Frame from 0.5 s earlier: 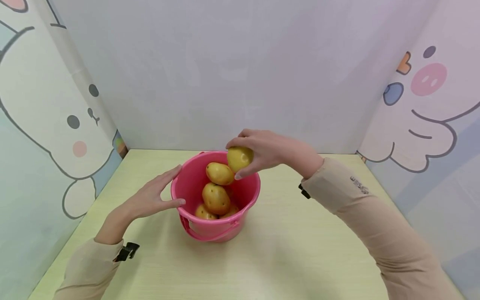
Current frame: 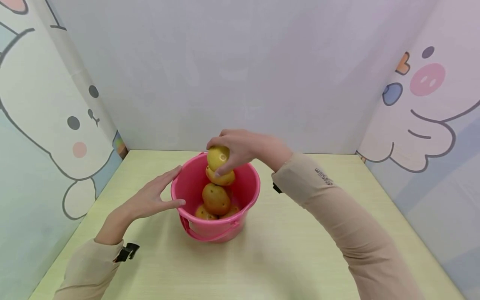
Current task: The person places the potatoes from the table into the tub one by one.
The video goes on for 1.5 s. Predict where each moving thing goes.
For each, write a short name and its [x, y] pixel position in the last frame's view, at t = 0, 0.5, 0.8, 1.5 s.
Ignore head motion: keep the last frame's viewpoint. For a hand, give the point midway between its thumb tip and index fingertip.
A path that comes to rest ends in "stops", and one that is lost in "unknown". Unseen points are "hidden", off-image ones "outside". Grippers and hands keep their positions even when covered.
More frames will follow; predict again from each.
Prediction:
yellow potato: [217, 158] [207, 164] [207, 167] [213, 196]
right hand: [211, 164] [200, 169] [202, 172] unknown

